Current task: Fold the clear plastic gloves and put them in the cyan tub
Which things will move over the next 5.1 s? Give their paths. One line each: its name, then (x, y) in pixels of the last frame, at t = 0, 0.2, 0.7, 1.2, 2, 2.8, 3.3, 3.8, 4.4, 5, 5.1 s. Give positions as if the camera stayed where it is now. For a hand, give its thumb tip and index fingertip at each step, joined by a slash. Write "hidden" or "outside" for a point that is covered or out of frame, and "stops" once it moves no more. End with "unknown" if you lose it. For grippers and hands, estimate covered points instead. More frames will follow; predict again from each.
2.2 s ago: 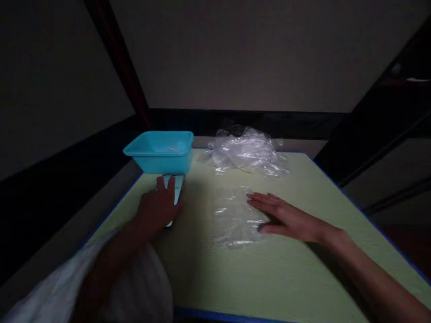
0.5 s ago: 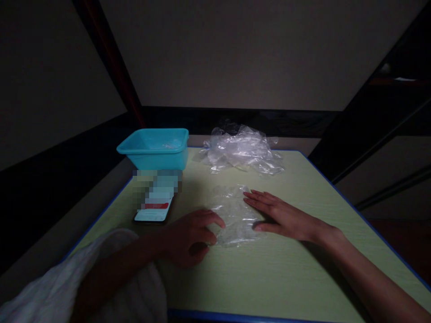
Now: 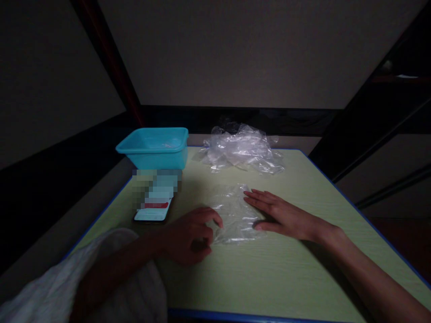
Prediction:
left hand: (209, 247)/(207, 251) (211, 243)/(209, 245) (202, 237)/(204, 242) (211, 244)/(224, 242) (218, 247)/(226, 246) (219, 231)/(221, 236) (216, 225)/(222, 230) (217, 233)/(223, 224) (216, 244)/(223, 220) (220, 236)/(228, 216) (221, 237)/(229, 215)

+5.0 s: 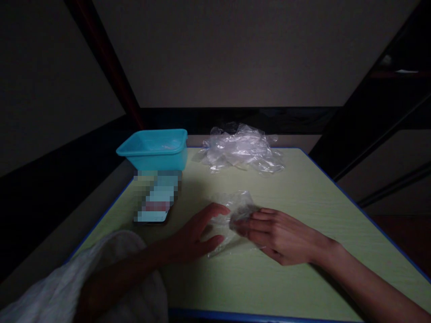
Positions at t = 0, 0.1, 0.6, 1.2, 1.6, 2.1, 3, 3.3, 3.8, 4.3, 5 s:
left hand: (220, 236)/(228, 216) (221, 237)/(229, 215) (223, 260)/(231, 253) (223, 259)/(231, 249) (223, 268)/(238, 239) (224, 265)/(238, 236) (225, 213)/(224, 225) (221, 211)/(216, 219) (224, 213)/(216, 221) (204, 207)/(207, 193) (232, 255)/(238, 215)
right hand: (253, 245)/(234, 236) (253, 246)/(230, 237) (250, 251)/(229, 240) (257, 234)/(240, 223) (258, 233)/(243, 226) (257, 231)/(248, 238) (253, 215)/(257, 217) (253, 208)/(252, 194) (254, 206)/(251, 195) (258, 205)/(250, 194) (238, 230)/(232, 204)

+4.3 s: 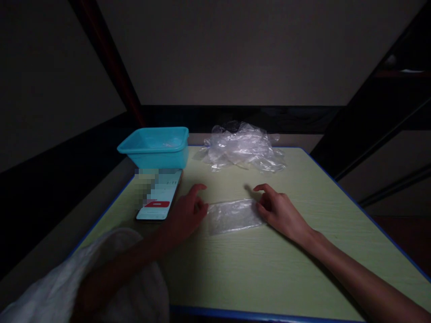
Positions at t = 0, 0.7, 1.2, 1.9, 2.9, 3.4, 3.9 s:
left hand: (206, 205)/(208, 192) (233, 253)/(239, 213) (231, 257)/(236, 216) (220, 240)/(227, 211) (212, 222)/(226, 222) (221, 232)/(234, 231) (225, 250)/(230, 241)
right hand: (259, 204)/(252, 192) (239, 229)/(233, 203) (235, 231)/(232, 204) (250, 213)/(243, 192) (242, 244)/(249, 239) (241, 235)/(244, 240) (242, 230)/(244, 236)

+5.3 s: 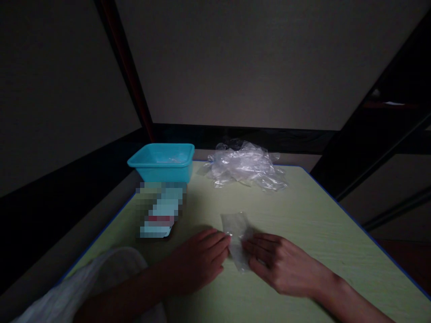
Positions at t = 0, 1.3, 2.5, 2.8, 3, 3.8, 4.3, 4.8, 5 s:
clear plastic glove: (237, 240) (240, 241) (241, 229) stops
left hand: (224, 265)/(230, 253) (216, 256)/(226, 258) (215, 244)/(227, 232) (220, 248)/(231, 234) (226, 265)/(239, 238) (228, 277)/(240, 242) stops
right hand: (247, 262)/(251, 267) (254, 256)/(254, 261) (247, 220)/(250, 227) (246, 220)/(248, 227) (245, 220)/(247, 227) (251, 222)/(246, 209) (236, 244)/(230, 219) (237, 250)/(231, 217) (243, 253)/(235, 218)

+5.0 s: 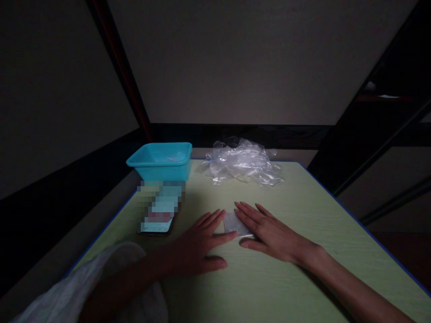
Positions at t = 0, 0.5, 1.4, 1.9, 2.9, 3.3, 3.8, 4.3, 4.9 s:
clear plastic glove: (237, 224) (237, 222) (236, 219) (231, 227) (237, 253) (229, 225) (232, 229) stops
left hand: (225, 268)/(237, 235) (224, 270)/(238, 233) (225, 229)/(226, 209) (228, 226)/(223, 229) (230, 242)/(224, 247) (221, 220)/(219, 227) (221, 224)/(213, 219) (223, 230)/(227, 228) (224, 234)/(225, 211)
right hand: (240, 246)/(232, 213) (244, 236)/(235, 236) (242, 215)/(237, 227) (235, 226)/(227, 226) (236, 247)/(228, 241) (236, 227)/(235, 196) (233, 228)/(228, 220) (232, 232)/(224, 220) (234, 235)/(227, 207)

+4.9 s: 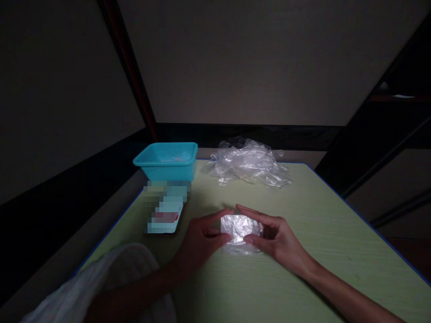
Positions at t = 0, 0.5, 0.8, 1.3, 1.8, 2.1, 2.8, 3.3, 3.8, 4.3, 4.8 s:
clear plastic glove: (241, 232) (239, 231) (242, 227) (241, 232) (241, 233) (240, 234) (240, 232) (247, 228) (282, 207) (255, 187) (219, 180)
cyan plastic tub: (168, 161) (168, 161) (168, 161) (168, 161) (168, 161) (168, 161) (174, 160) (179, 159) (208, 173) (223, 193) (222, 193)
left hand: (233, 237)/(232, 212) (232, 234)/(226, 202) (230, 229)/(220, 198) (177, 176)/(173, 172) unknown
right hand: (243, 238)/(236, 209) (240, 239)/(233, 218) (244, 235)/(237, 212) (243, 239)/(235, 215) (245, 237)/(237, 216) (244, 239)/(236, 217) (243, 237)/(234, 218) (250, 230)/(242, 212) (284, 210)/(279, 188) (260, 190)/(255, 173) (225, 184)/(225, 174)

